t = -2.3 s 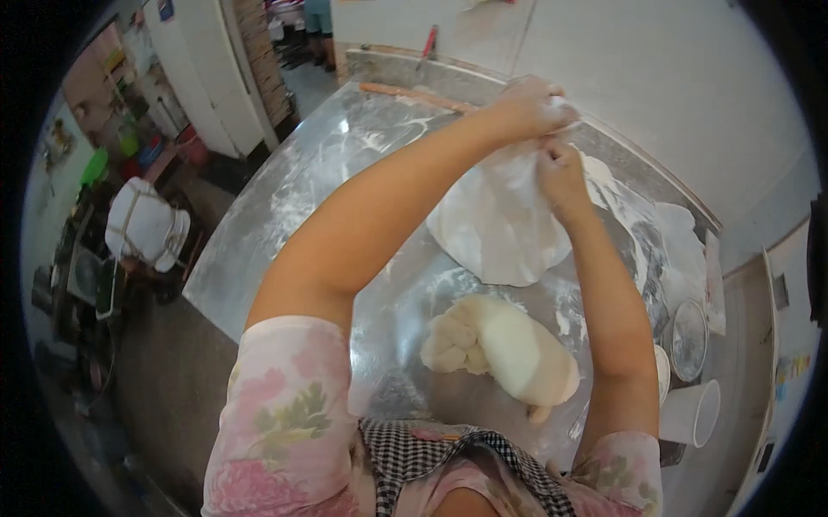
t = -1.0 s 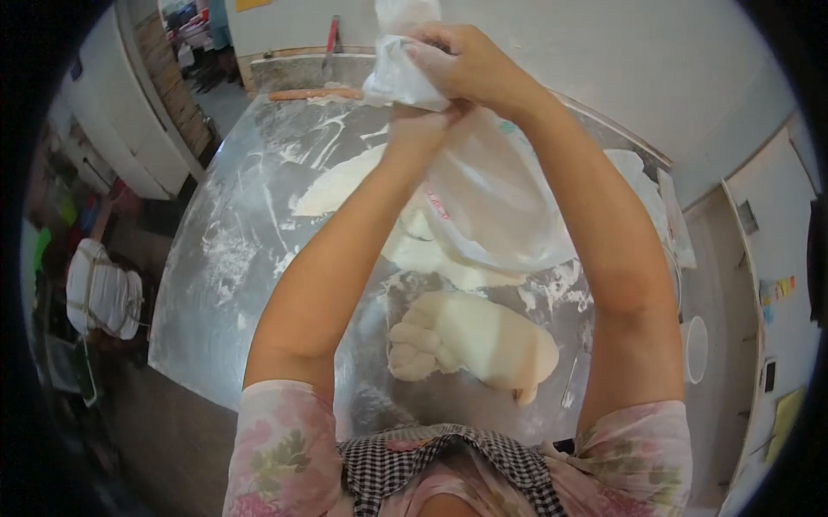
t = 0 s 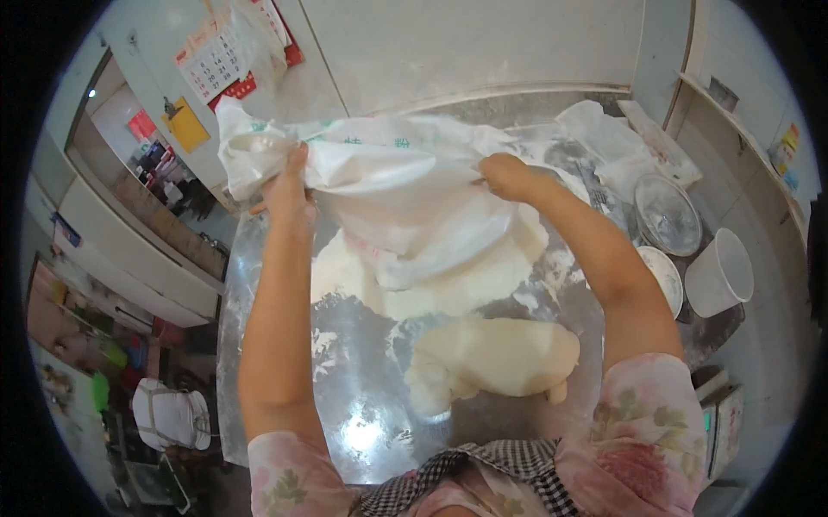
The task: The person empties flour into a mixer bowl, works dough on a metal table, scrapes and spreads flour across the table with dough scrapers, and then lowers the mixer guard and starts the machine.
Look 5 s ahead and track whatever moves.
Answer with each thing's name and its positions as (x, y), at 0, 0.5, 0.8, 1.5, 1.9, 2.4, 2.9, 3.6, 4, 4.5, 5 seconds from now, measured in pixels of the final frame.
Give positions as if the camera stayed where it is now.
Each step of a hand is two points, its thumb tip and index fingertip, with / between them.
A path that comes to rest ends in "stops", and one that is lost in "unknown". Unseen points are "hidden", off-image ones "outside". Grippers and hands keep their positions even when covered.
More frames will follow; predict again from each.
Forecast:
white flour sack: (395, 187) (382, 179) (372, 166) (447, 173) (447, 207) (506, 200) (513, 224) (548, 240) (710, 190) (764, 216) (704, 198)
left hand: (303, 147)/(288, 145) (297, 142)/(277, 143) (263, 147)/(249, 142) (351, 223)/(356, 217) (450, 223)/(430, 181) (489, 219)/(477, 195) (478, 249)/(474, 230) (524, 268)/(514, 244) (676, 248)/(688, 198) (595, 280)/(588, 242) (563, 361)/(548, 334)
right hand: (488, 160)/(482, 153) (477, 179)/(484, 169) (490, 202)/(495, 173) (488, 150)/(478, 144) (462, 207)/(449, 200) (531, 201)/(526, 170) (574, 257)/(573, 203) (551, 274)/(547, 247) (715, 224)/(724, 205) (765, 238)/(769, 228) (710, 215)/(710, 204)

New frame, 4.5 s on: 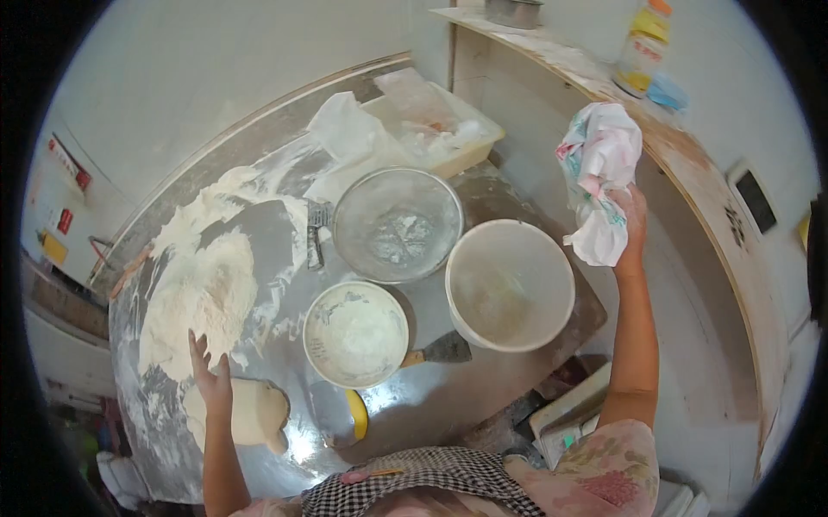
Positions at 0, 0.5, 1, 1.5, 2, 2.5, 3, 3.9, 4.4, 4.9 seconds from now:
white flour sack: (599, 174) (527, 159) hidden hidden hidden hidden hidden hidden hidden hidden
yellow-handled dough scraper: hidden hidden hidden hidden (164, 328) (148, 315) (237, 365) (176, 430) (162, 414) (158, 414)
yellow-handled dough scraper: (342, 416) (342, 416) (342, 416) (342, 416) (342, 416) (342, 416) (360, 405) (220, 416) (191, 469) (191, 467)
left hand: (221, 359)/(190, 331) (221, 428)/(188, 409) (227, 421)/(203, 405) (169, 400)/(169, 399) (144, 341)/(148, 344) (116, 325)/(123, 334) (189, 357)/(195, 366) (158, 441)/(153, 434) (160, 440)/(156, 433) (158, 410)/(153, 402)
right hand: (606, 212)/(613, 194) (540, 179)/(539, 164) (550, 180)/(550, 168) (559, 167)/(562, 146) (342, 469)/(339, 450) (328, 436)/(338, 422) (373, 401)/(383, 395) (222, 420)/(227, 407) (183, 458)/(186, 448) (297, 240)/(303, 233)

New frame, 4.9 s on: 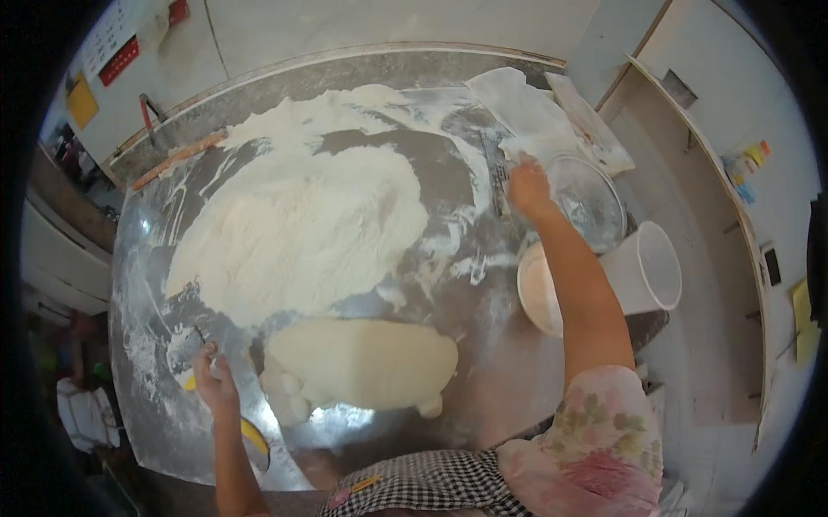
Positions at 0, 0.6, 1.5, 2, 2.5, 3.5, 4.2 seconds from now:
translucent white plastic sheet: (520, 116) (473, 130) (466, 195) (481, 124) (449, 164) (343, 374) (310, 378)
left hand: (219, 360)/(212, 346) (369, 156)/(383, 170) (443, 138)/(459, 139) (392, 29)/(413, 22) (149, 129)/(196, 103) (333, 413)/(311, 368) (201, 402)/(196, 389)
right hand: (511, 185)/(514, 181) (455, 197)/(449, 163) (515, 156)/(516, 154) (587, 112)/(583, 109) (659, 242)/(653, 238) (393, 400)/(385, 359) (266, 465)/(260, 457)

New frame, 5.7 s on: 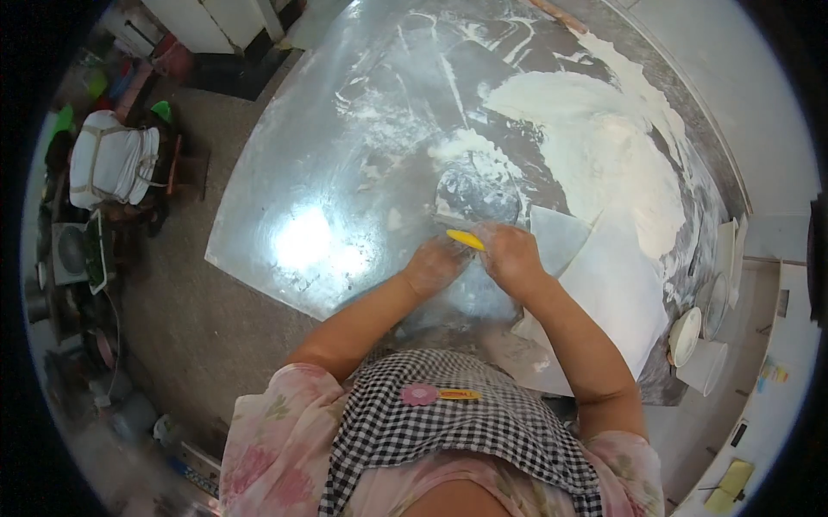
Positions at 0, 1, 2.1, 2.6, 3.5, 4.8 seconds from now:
yellow-handled dough scraper: (466, 200) (460, 202) (435, 194) (430, 193) (380, 207) (419, 52)
yellow-handled dough scraper: (471, 229) (476, 205) (503, 240) (465, 202) (486, 239) (488, 153)
left hand: (461, 262)/(466, 252) (466, 247)/(476, 234) (435, 216)/(424, 201) (455, 239)/(459, 227) (385, 262)/(406, 253) (428, 69)/(439, 58)
right hand: (487, 248)/(478, 234) (495, 221)/(486, 204) (527, 248)/(521, 230) (492, 215)/(478, 200) (506, 258)/(498, 241) (508, 152)/(518, 148)

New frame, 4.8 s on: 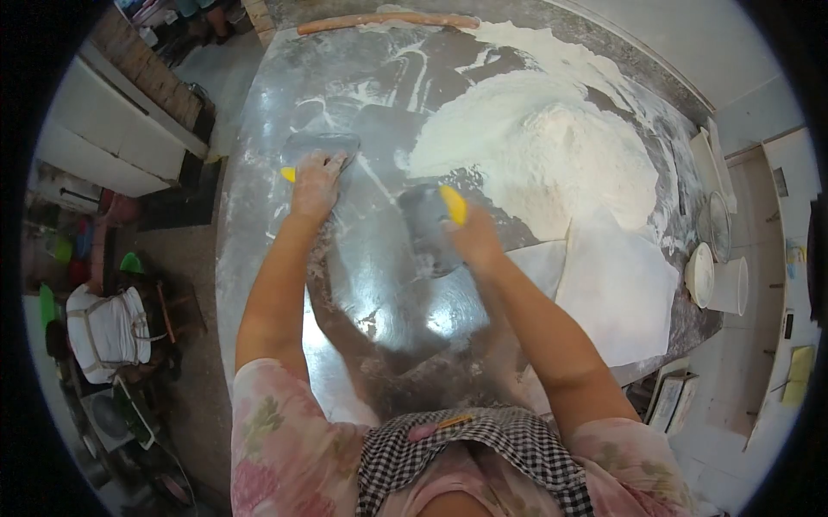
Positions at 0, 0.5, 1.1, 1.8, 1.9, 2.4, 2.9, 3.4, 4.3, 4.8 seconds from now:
yellow-handled dough scraper: (432, 227) (474, 238) (527, 225) (642, 233) (665, 254) (721, 280) (743, 294) (640, 201) (563, 126) (587, 139)
translucent white plastic sheet: (605, 291) (605, 291) (605, 291) (578, 294) stops
white enamel bowl: (700, 274) (700, 274) (700, 274) (700, 274) (700, 274) (700, 274) (713, 252) (431, 195) (543, 141) (515, 148)
left hand: (334, 172)/(340, 154) (464, 217)/(441, 188) (480, 153)/(479, 144) (578, 209)/(574, 194) (620, 226)/(617, 211) (698, 279)/(685, 275) (701, 261)/(695, 252) (394, 227)/(383, 219) (525, 146)/(507, 133) (490, 171)/(483, 151)
right hand: (449, 223)/(458, 210) (486, 240)/(492, 231) (547, 242)/(547, 233) (645, 263)/(648, 254) (671, 277)/(674, 270) (724, 293)/(728, 290) (742, 303)/(746, 300) (658, 212)/(661, 200) (574, 136)/(575, 117) (603, 155)/(606, 140)

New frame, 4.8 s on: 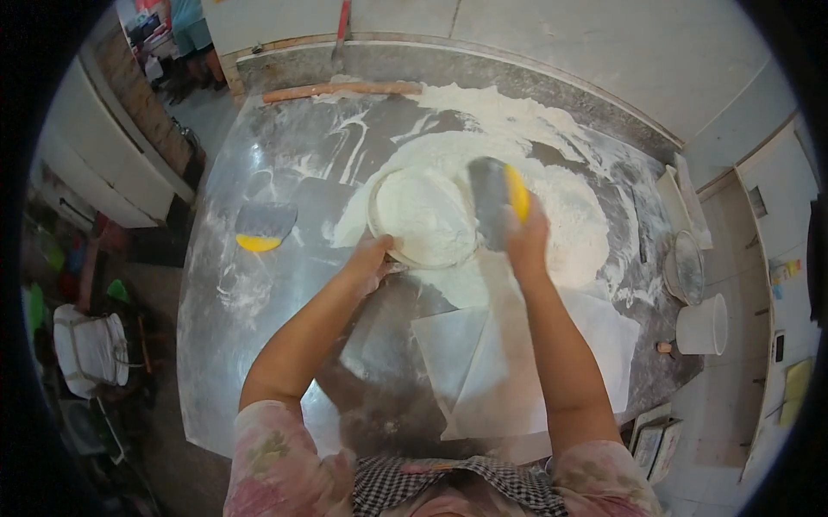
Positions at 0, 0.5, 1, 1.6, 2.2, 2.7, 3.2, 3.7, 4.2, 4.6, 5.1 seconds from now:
yellow-handled dough scraper: (497, 200) (448, 312) stops
white enamel bowl: (423, 217) (427, 239) (617, 407) outside outside outside outside (664, 458) (623, 267) (581, 232) (604, 239)
left hand: (394, 242)/(394, 222) (387, 273)/(394, 253) (550, 419)/(549, 394) outside outside/(535, 498) (522, 510)/(525, 490) outside/(537, 503) (603, 452)/(598, 432) (559, 219)/(557, 211) (574, 208)/(568, 206) (541, 195)/(543, 171)
right hand: (511, 215)/(515, 198) (493, 305)/(500, 285) (624, 452)/(613, 410) outside outside outside outside (659, 485)/(657, 471) (636, 275)/(636, 265) (592, 252)/(588, 243) (603, 281)/(608, 260)

